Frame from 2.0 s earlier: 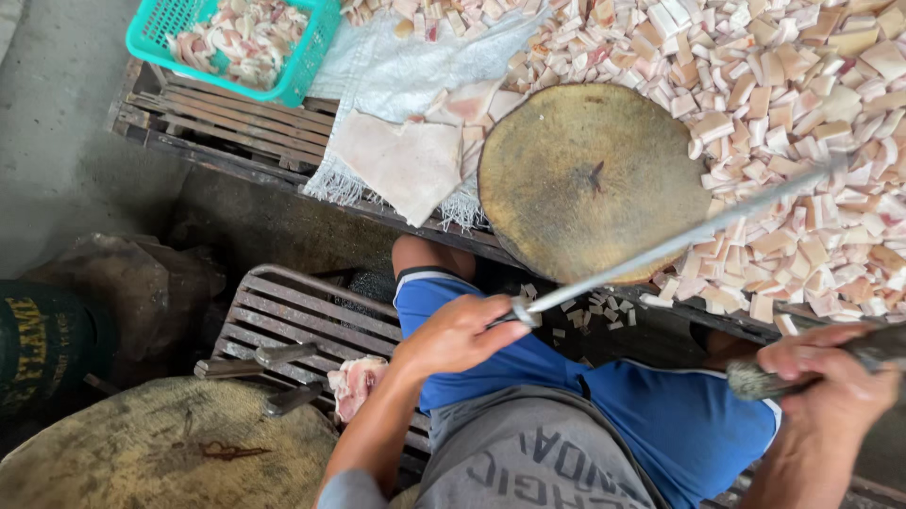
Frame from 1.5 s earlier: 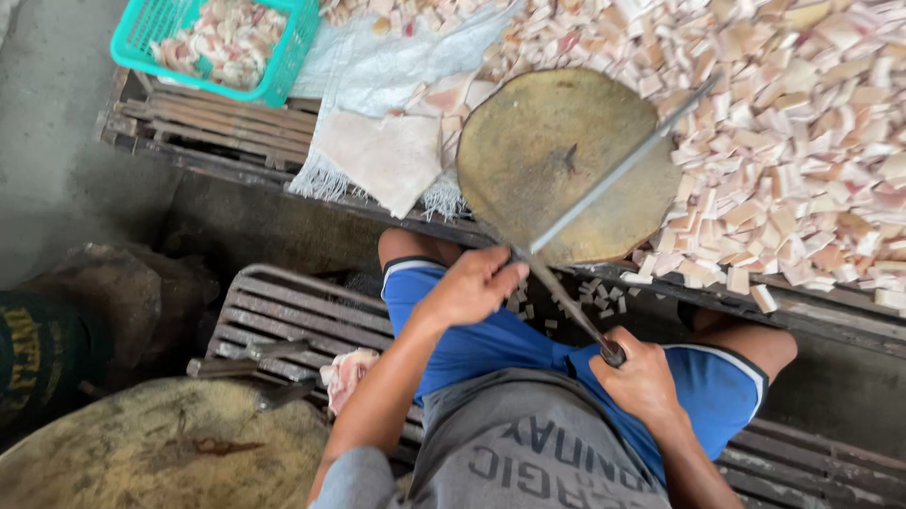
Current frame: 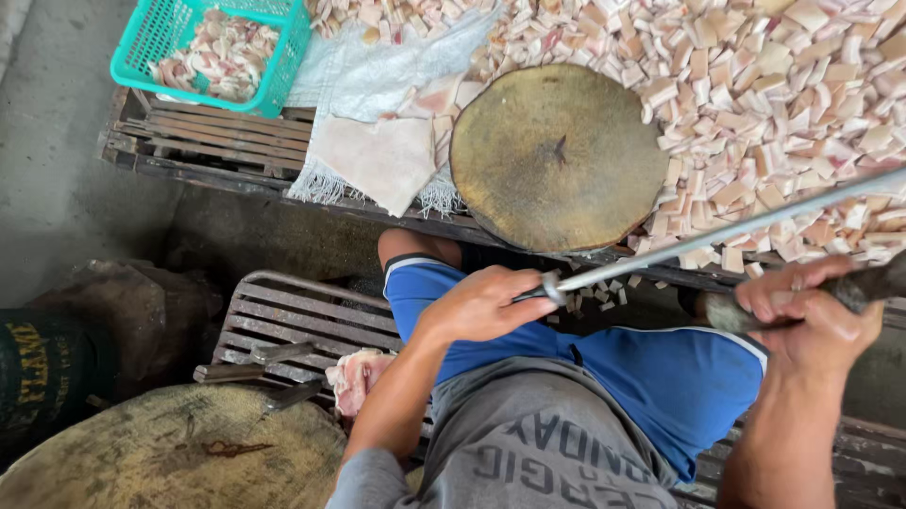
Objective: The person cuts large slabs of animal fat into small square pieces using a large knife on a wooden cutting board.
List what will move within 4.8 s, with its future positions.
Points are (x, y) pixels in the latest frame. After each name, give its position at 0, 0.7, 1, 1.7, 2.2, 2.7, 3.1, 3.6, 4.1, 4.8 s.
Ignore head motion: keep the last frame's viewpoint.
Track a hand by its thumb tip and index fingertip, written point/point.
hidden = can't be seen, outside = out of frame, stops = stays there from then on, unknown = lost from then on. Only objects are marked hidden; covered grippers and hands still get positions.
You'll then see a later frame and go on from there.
large machete-style knife: (881, 280) (776, 306) (848, 270) (818, 238) (520, 209) (491, 156) (460, 166) (462, 184) (467, 190) (448, 180)
honing steel with red and black handle: (708, 238) (560, 230) (708, 259) (578, 206) (463, 114) (394, 88) stops
left hand: (551, 312)/(544, 303) (474, 302)/(466, 308) (563, 303)/(547, 295) (480, 290)/(474, 293) (448, 181)/(443, 195) (404, 158)/(400, 167) (363, 155)/(357, 172) (376, 173)/(360, 176) (348, 149)/(353, 164) (326, 140)/(323, 139)
right hand: (785, 306)/(794, 300) (759, 294)/(776, 283) (734, 308)/(751, 304) (773, 298)/(784, 291) (554, 340)/(560, 335) (506, 281)/(505, 274) (480, 268)/(470, 255) (476, 247)/(473, 250) (480, 251)/(473, 246) (468, 236)/(465, 240)

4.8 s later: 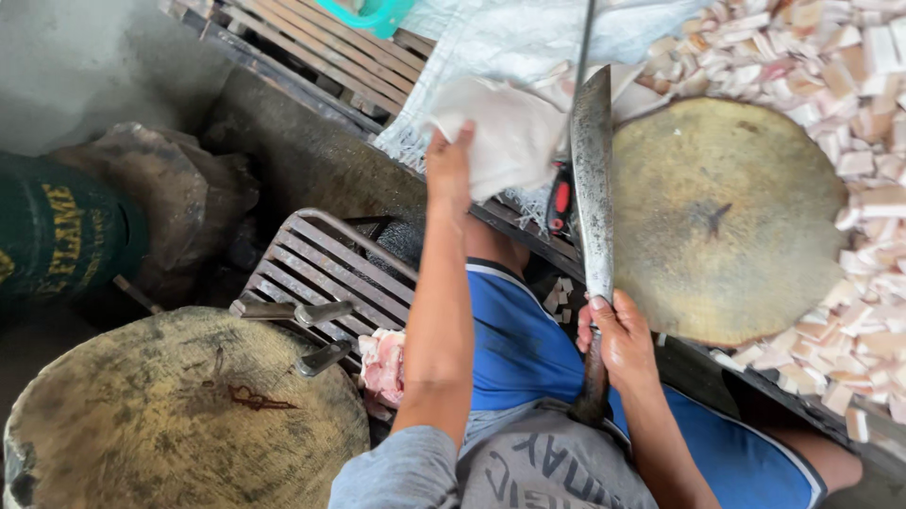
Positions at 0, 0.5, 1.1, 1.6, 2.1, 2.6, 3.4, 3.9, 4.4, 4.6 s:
large machete-style knife: (596, 226) outside (818, 378) (846, 394) (812, 400) (787, 418) (533, 345) (471, 337) (644, 299) (762, 316)
large slab of pork fat: (503, 134) (732, 115) (731, 281) (726, 270) (729, 267) (719, 267) (706, 297) stops
left hand: (470, 123)/(462, 116) (700, 168)/(702, 113) (730, 312)/(688, 237) (775, 336)/(776, 330) (793, 359)/(789, 350) (772, 340)/(775, 339) (459, 378)/(454, 371) (369, 400)/(359, 388) (482, 336)/(473, 321) (627, 310)/(598, 275)
right hand: (595, 299)/(588, 300) (811, 432)/(806, 425) (797, 468)/(835, 438) (809, 476)/(851, 444) (798, 467)/(824, 425) (783, 503)/(805, 452) (606, 420)/(586, 370) (533, 387)/(513, 344) (681, 390)/(689, 338) (767, 416)/(797, 366)

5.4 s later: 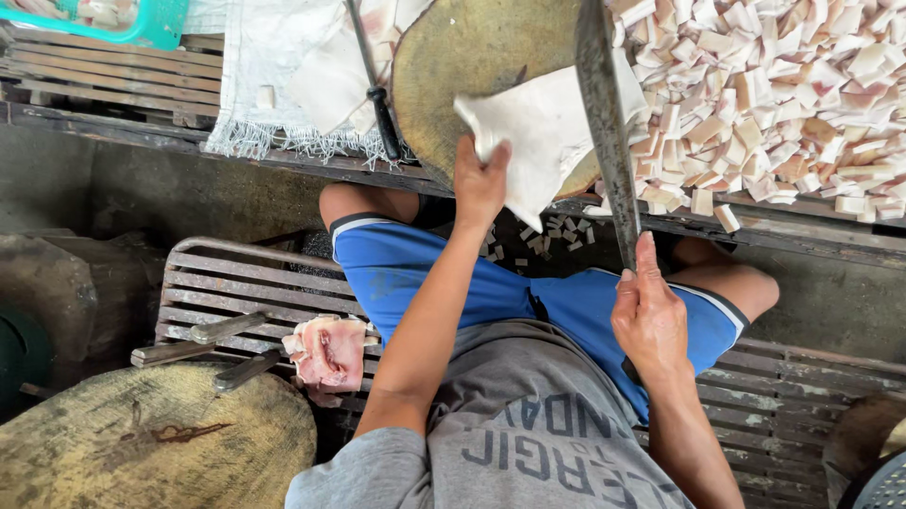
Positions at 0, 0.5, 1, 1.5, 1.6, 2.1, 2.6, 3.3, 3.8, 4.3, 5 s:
large machete-style knife: (614, 163) (773, 163) (591, 227) (543, 166) (547, 158) (545, 173) (676, 171) (657, 167) (603, 159) (613, 152) (585, 150)
large slab of pork fat: (549, 130) (561, 135) (554, 149) (530, 162) (503, 181) (491, 192) (468, 61) (464, 72) stops
smaller cut piece of pork fat: hidden hidden hidden hidden (582, 134) (582, 134) (582, 134) (588, 155) (567, 166) (560, 158) (553, 158)
left hand: (505, 138)/(487, 135) (508, 160)/(492, 150) (493, 150)/(489, 144) (486, 198)/(485, 190) (486, 199)/(485, 190) (472, 187)/(475, 174) (513, 103)/(459, 59) (554, 144)/(546, 107) (535, 151)/(522, 130) (532, 144)/(520, 124) (535, 140)/(519, 121)
right hand: (627, 279)/(647, 237) (719, 290)/(763, 254) (633, 324)/(638, 280) (578, 271)/(583, 225) (589, 270)/(596, 223) (582, 277)/(586, 232) (660, 273)/(694, 231) (656, 271)/(680, 230) (620, 266)/(635, 220) (628, 270)/(641, 221) (611, 259)/(620, 212)

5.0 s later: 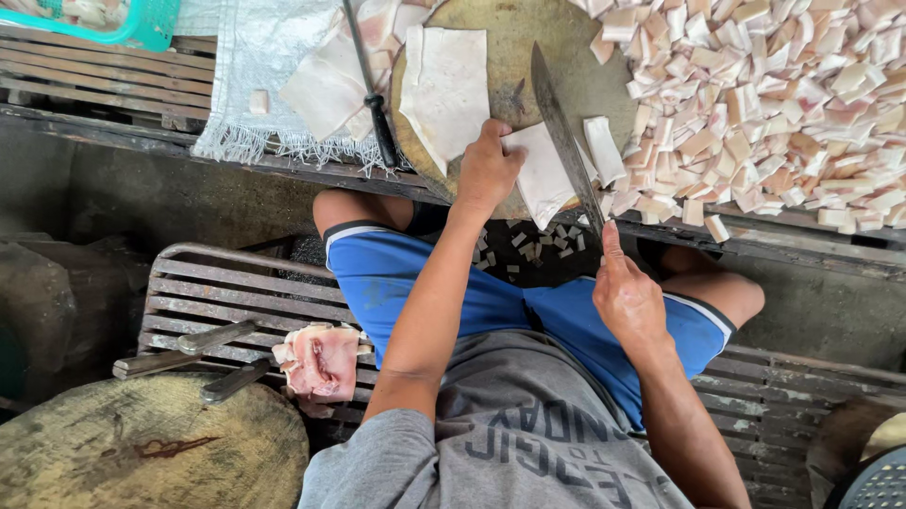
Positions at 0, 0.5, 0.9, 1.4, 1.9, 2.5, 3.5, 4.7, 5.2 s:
large machete-style knife: (572, 158) (591, 159) (606, 160) (556, 167) (563, 163) (684, 141) (668, 189) (691, 179) (662, 142)
smaller cut piece of pork fat: (544, 170) (550, 167) (554, 174) (532, 175) (523, 114) stops
strip of pork fat: (604, 148) (604, 148) (604, 148) (604, 148) (604, 148) (631, 117) (582, 106) (473, 42) (473, 42)
strip of pork fat: hidden hidden hidden (597, 131) (597, 131) (604, 128) (579, 157) (616, 106) (573, 187)
left hand: (522, 150)/(505, 132) (519, 150)/(503, 133) (543, 153)/(530, 137) (517, 166)/(500, 144) (508, 143)/(492, 120) (569, 172)/(580, 155) (537, 150)/(563, 121) (576, 127)/(577, 125) (550, 209)/(536, 178)
right hand: (604, 263)/(610, 217) (609, 258)/(610, 223) (618, 255)/(633, 211) (585, 266)/(593, 221) (597, 260)/(612, 215) (663, 242)/(698, 192) (648, 265)/(679, 227) (664, 273)/(699, 226) (665, 269)/(697, 224)

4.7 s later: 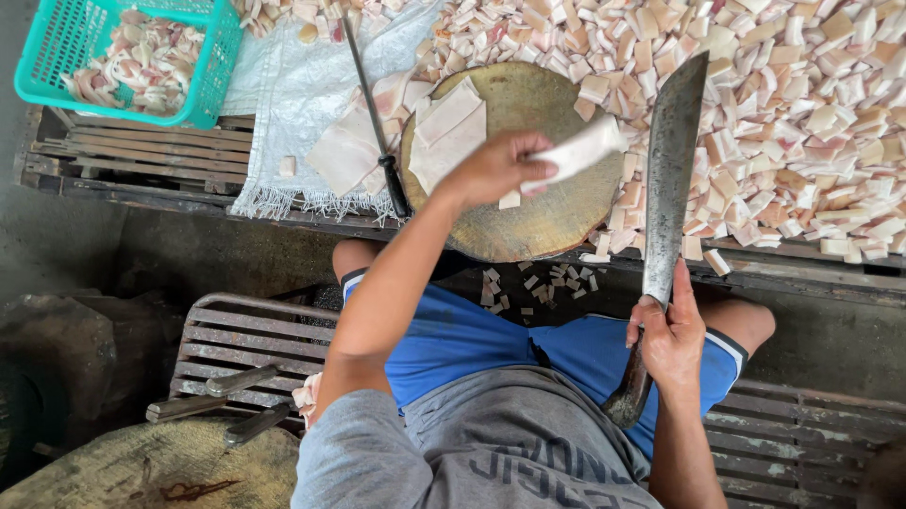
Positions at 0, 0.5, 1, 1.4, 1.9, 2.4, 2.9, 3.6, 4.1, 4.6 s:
large machete-style knife: (665, 212) (628, 180) (588, 191) (650, 174) (701, 172) (739, 171) (742, 182) (575, 246) (638, 218) (591, 210)
smaller cut piece of pork fat: (510, 199) (510, 199) (510, 199) (510, 199) (510, 199) (510, 199) (510, 199) (514, 152) (574, 213) (559, 212)
strip of pork fat: (578, 151) (551, 224) (544, 220) (560, 217) (566, 213) (576, 208) (564, 215) hidden hidden hidden
left hand: (549, 171)/(553, 168) (535, 245)/(521, 218) (521, 244)/(517, 213) (540, 241)/(536, 210) (551, 232)/(547, 203) (561, 230)/(556, 200) (548, 227)/(530, 193) (510, 182)/(502, 163) (548, 227)/(560, 215) (532, 235)/(535, 204)
right hand: (649, 304)/(679, 256) (645, 299)/(666, 255) (623, 303)/(628, 258) (646, 290)/(663, 252) (669, 297)/(695, 276) (679, 299)/(719, 278) (679, 307)/(718, 276) (618, 344)/(627, 303) (655, 296)/(670, 258) (632, 299)/(641, 259)

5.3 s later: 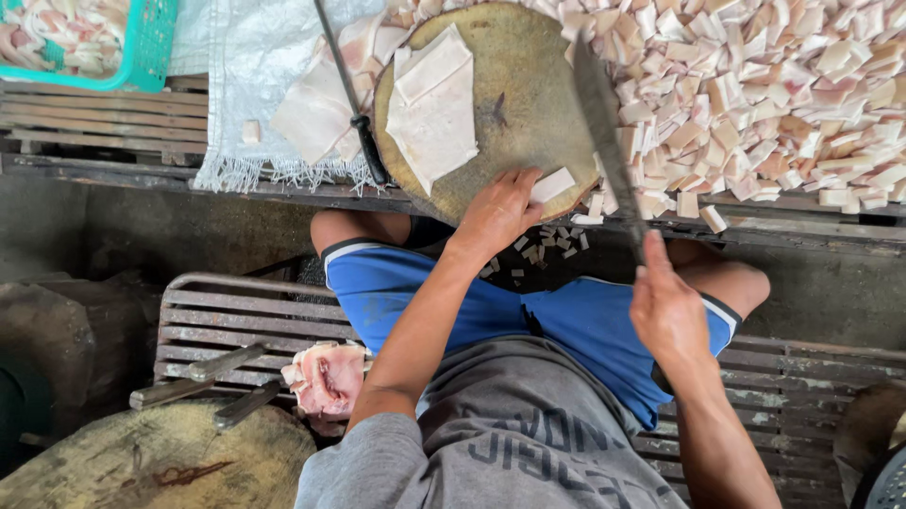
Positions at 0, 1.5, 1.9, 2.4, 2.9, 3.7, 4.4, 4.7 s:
large machete-style knife: (616, 170) (558, 196) (628, 168) (617, 173) (545, 173) (526, 245) (305, 370) (301, 347)
smaller cut piece of pork fat: (549, 187) (569, 170) hidden hidden hidden hidden hidden hidden
strip of pork fat: (432, 65) (441, 66) (512, 121) (526, 185) (501, 197) (335, 316) (251, 464) (225, 449)
short strip of pork fat: hidden hidden (472, 96) (512, 126) (512, 126) (512, 126) hidden hidden
left hand: (538, 209)/(535, 173) (428, 103)/(411, 73) (512, 140)/(507, 127) (509, 211)/(520, 189) (481, 237)/(487, 221) (338, 303)/(341, 291) (261, 442)/(259, 426) (231, 439)/(229, 427)
right hand: (644, 278)/(657, 233) (617, 290)/(619, 249) (653, 255)/(664, 219) (640, 263)/(653, 225) (615, 263)/(610, 225) (582, 320)/(578, 278) (376, 386)/(350, 361) (370, 373)/(347, 344)

